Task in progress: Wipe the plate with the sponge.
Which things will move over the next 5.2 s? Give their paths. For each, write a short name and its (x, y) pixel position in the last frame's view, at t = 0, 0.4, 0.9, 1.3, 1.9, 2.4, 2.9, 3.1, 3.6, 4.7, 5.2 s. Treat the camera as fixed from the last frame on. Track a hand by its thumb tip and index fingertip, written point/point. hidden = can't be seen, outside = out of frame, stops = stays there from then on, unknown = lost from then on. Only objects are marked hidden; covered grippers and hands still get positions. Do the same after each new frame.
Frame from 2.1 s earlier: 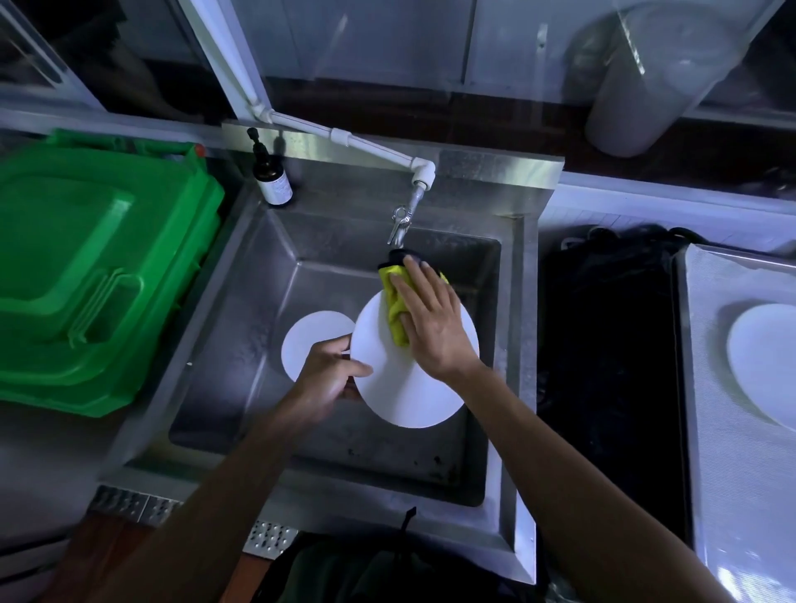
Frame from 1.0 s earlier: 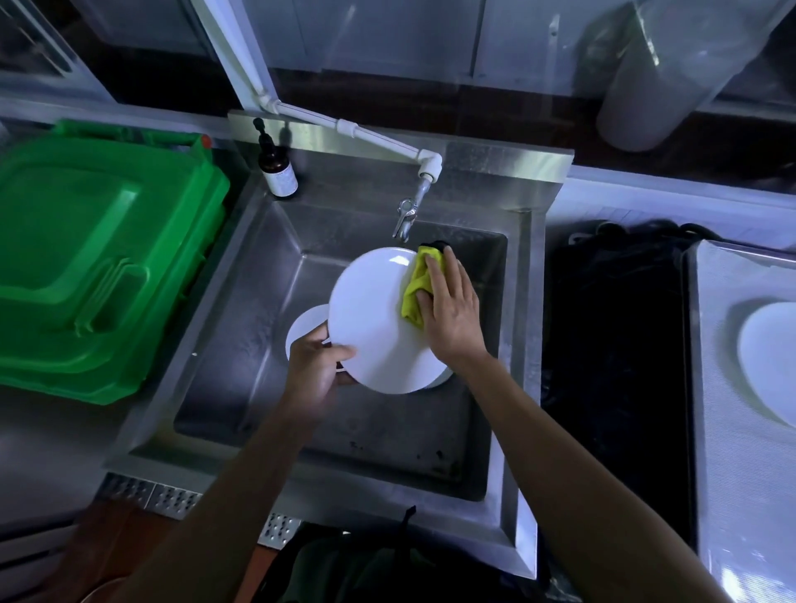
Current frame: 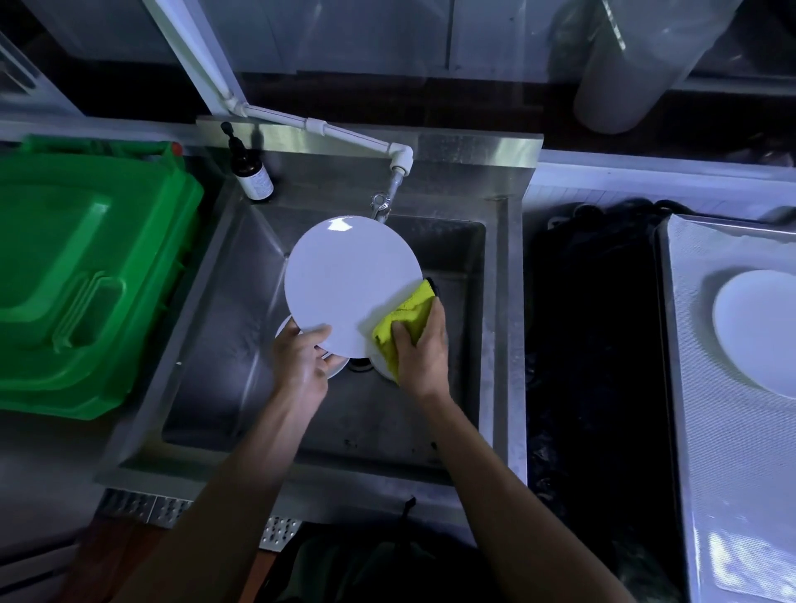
white round plate: (354, 287) (369, 302) (373, 323) (372, 327) (376, 313) (365, 308) (348, 319) (357, 316) (359, 311) (371, 333) (381, 350)
yellow and black sponge cloth: (404, 323) (429, 308) (426, 299) (403, 296) (413, 295) (403, 310) (385, 335) (373, 342) (368, 333) (400, 301) (344, 305)
left hand: (333, 335)/(328, 309) (328, 336)/(330, 316) (323, 328)/(339, 313) (331, 318)/(355, 306) (318, 317)/(323, 313) (339, 303)/(353, 305) (339, 320)/(345, 316) (340, 323)/(349, 313) (335, 322)/(345, 314) (351, 360)/(355, 334) (353, 362)/(362, 342)
right hand: (398, 326)/(431, 296) (423, 305)/(441, 276) (421, 296)/(423, 260) (403, 301)/(396, 262) (429, 306)/(418, 274) (422, 320)/(410, 287) (395, 347)/(390, 306) (381, 348)/(367, 312) (361, 346)/(363, 313) (404, 292)/(406, 266) (349, 327)/(333, 300)

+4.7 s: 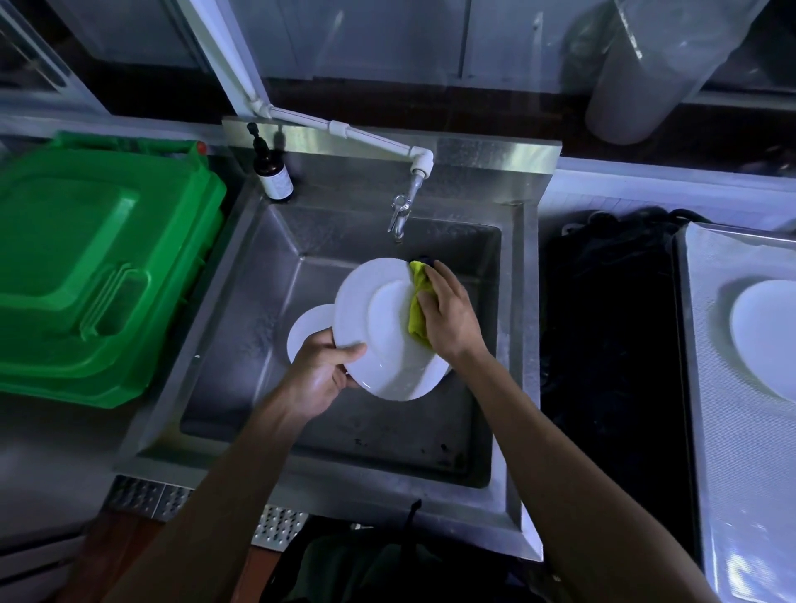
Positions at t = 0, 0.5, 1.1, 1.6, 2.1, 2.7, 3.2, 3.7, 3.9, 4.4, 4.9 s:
white round plate: (393, 329) (401, 346) (398, 336) (395, 316) (377, 297) (335, 291) (324, 296) (301, 318) (294, 320) (343, 310) (511, 265)
yellow and black sponge cloth: (420, 300) (367, 301) (402, 288) (422, 307) (391, 315) (386, 314) (396, 299) (352, 286) (332, 286) (364, 295) (534, 332)
left hand: (373, 355)/(376, 330) (374, 357)/(384, 339) (373, 350)/(381, 332) (379, 332)/(381, 318) (361, 309)/(372, 299) (319, 306)/(327, 295) (300, 314)/(322, 305) (299, 328)/(318, 323) (300, 326)/(316, 322) (350, 312)/(360, 309) (483, 285)/(460, 292)
right hand: (424, 291)/(427, 266) (372, 323)/(356, 296) (406, 286)/(404, 262) (426, 305)/(430, 282) (385, 324)/(394, 295) (382, 322)/(401, 295) (392, 301)/(411, 277) (353, 295)/(366, 261) (332, 304)/(332, 270) (365, 319)/(359, 294) (547, 358)/(540, 316)

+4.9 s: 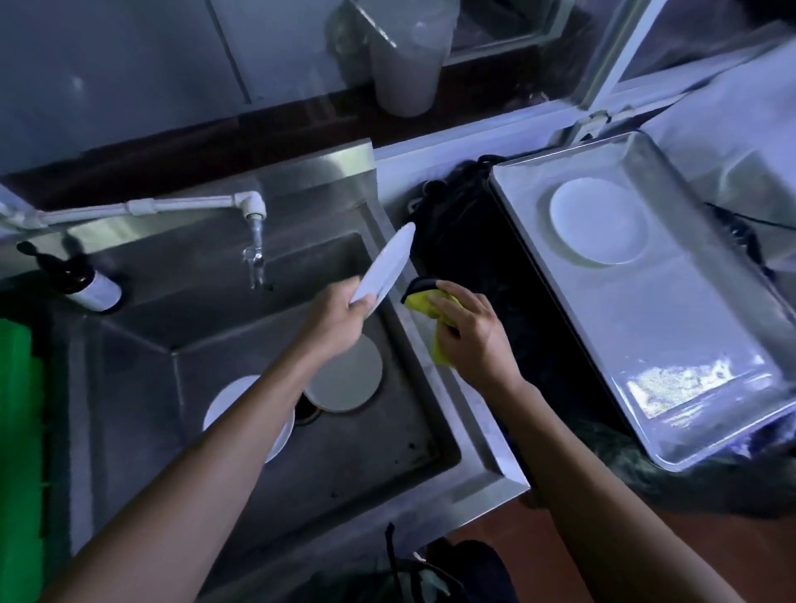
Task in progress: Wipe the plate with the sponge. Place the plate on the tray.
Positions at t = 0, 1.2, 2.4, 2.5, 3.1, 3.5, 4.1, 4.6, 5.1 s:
white round plate: (383, 270) (586, 219) (598, 224) stops
yellow and black sponge cloth: (432, 312) (658, 286) (590, 262) (547, 264) (344, 325) (339, 344) (350, 352) (356, 362) (356, 373)
left hand: (370, 294)/(353, 311) (581, 241)/(617, 226) (511, 271)/(515, 266) (468, 282)/(473, 276) (304, 377)/(310, 366) (306, 381)/(310, 370) (310, 375)/(308, 365) (318, 388)/(319, 378) (309, 407)/(313, 388)
right hand: (452, 328)/(429, 296) (670, 310)/(651, 274) (602, 287)/(588, 247) (561, 281)/(541, 241) (367, 335)/(333, 316) (354, 352)/(329, 334) (364, 357)/(344, 339) (371, 369)/(352, 350) (372, 381)/(347, 362)

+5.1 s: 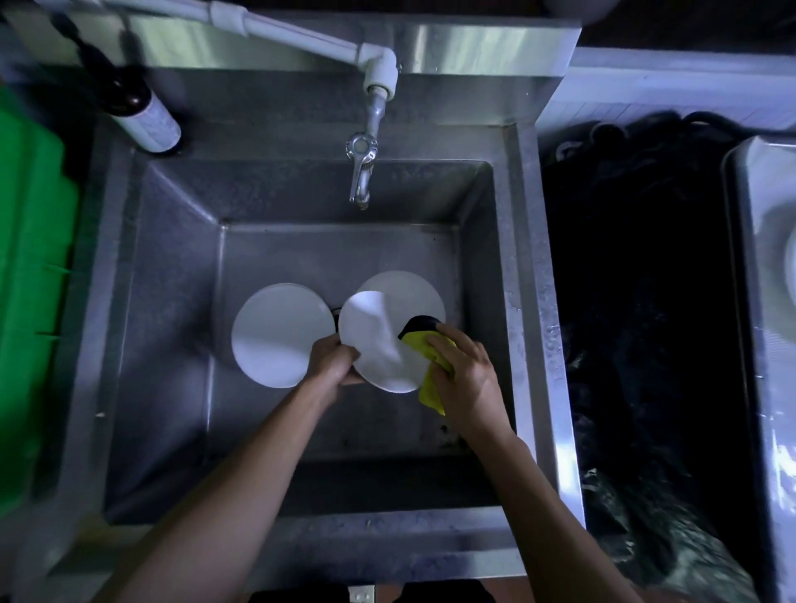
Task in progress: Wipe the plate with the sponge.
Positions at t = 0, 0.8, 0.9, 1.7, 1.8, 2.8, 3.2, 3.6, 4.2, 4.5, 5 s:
yellow and black sponge cloth: (429, 354) (392, 340) (399, 344) (409, 321) (426, 306) (463, 356) (415, 383) (453, 373) (477, 321) (468, 308) (408, 318)
white round plate: (387, 341) (410, 329) (416, 331) (447, 362) (450, 364) (431, 336) (410, 331) (401, 333) (409, 353) (432, 377) (449, 396)
left hand: (354, 360)/(364, 339) (358, 382)/(370, 345) (365, 388)/(375, 348) (392, 417)/(404, 375) (400, 423)/(408, 375) (400, 401)/(398, 359) (380, 396)/(377, 357) (370, 401)/(360, 357) (372, 426)/(368, 369) (386, 441)/(392, 383) (399, 444)/(406, 389)
right hand: (445, 371)/(423, 336) (396, 373)/(387, 329) (403, 379)/(395, 335) (417, 352)/(397, 301) (431, 334)/(414, 282) (451, 392)/(445, 338) (403, 436)/(399, 373) (445, 410)/(439, 354) (485, 330)/(499, 278) (480, 308)/(484, 257) (416, 344)/(398, 293)

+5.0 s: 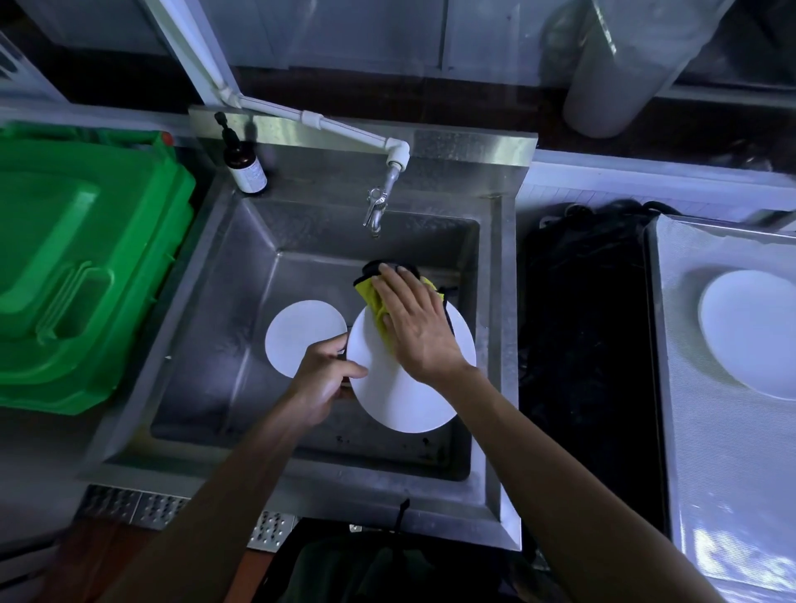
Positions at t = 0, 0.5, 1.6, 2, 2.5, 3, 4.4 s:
yellow and black sponge cloth: (386, 295) (371, 303) (396, 330) (409, 335) (432, 322) (439, 325) (435, 304)
white round plate: (412, 363) (404, 363) (391, 318) (383, 313) (386, 312) (386, 332) (394, 316)
left hand: (366, 376)/(378, 344) (357, 379)/(371, 347) (361, 345)/(361, 319) (351, 344)/(349, 316) (354, 347)/(353, 315) (341, 355)/(356, 327) (340, 335)/(350, 344)
right hand: (388, 313)/(381, 279) (373, 318)/(366, 284) (384, 352)/(390, 318) (394, 357)/(405, 323) (427, 330)/(457, 301) (440, 315)/(456, 287) (450, 309)/(446, 287)

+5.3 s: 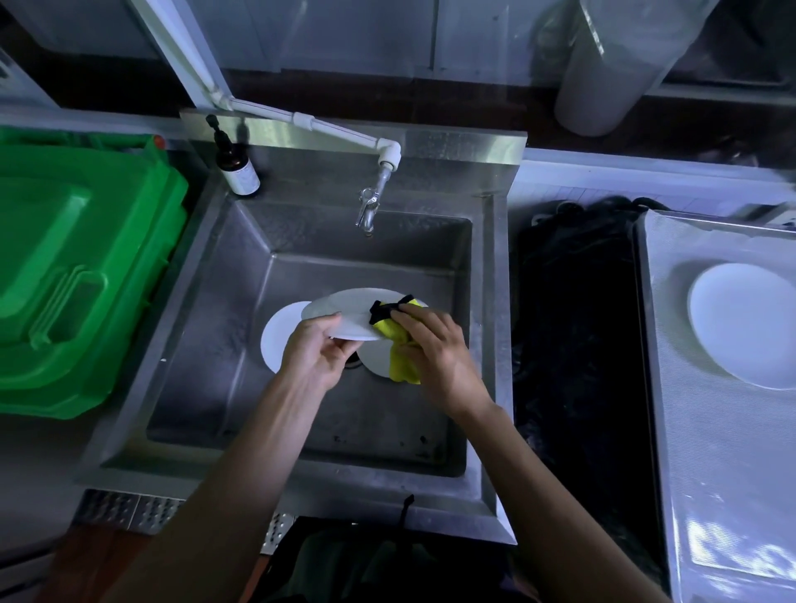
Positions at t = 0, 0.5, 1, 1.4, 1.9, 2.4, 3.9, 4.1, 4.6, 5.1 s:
yellow and black sponge cloth: (398, 333) (389, 333) (373, 326) (391, 325) (408, 313) (389, 298) (404, 326) (392, 331) (369, 338) (397, 336)
white round plate: (359, 315) (352, 305) (358, 304) (354, 306) (362, 326) (379, 343) (379, 337) (377, 334) (362, 323) (356, 323)
left hand: (346, 320)/(345, 313) (343, 313)/(340, 300) (345, 314)/(351, 302) (342, 325)/(346, 303) (338, 354)/(346, 327) (357, 367)/(367, 344) (368, 352)/(370, 332) (362, 342)/(368, 326) (348, 329)/(356, 318) (337, 334)/(340, 321)
right hand: (406, 343)/(399, 312) (396, 337)/(387, 305) (373, 337)/(367, 312) (395, 329)/(397, 303) (417, 307)/(420, 285) (397, 293)/(393, 268) (405, 341)/(398, 313) (391, 347)/(387, 319) (371, 355)/(369, 326) (405, 346)/(410, 317)

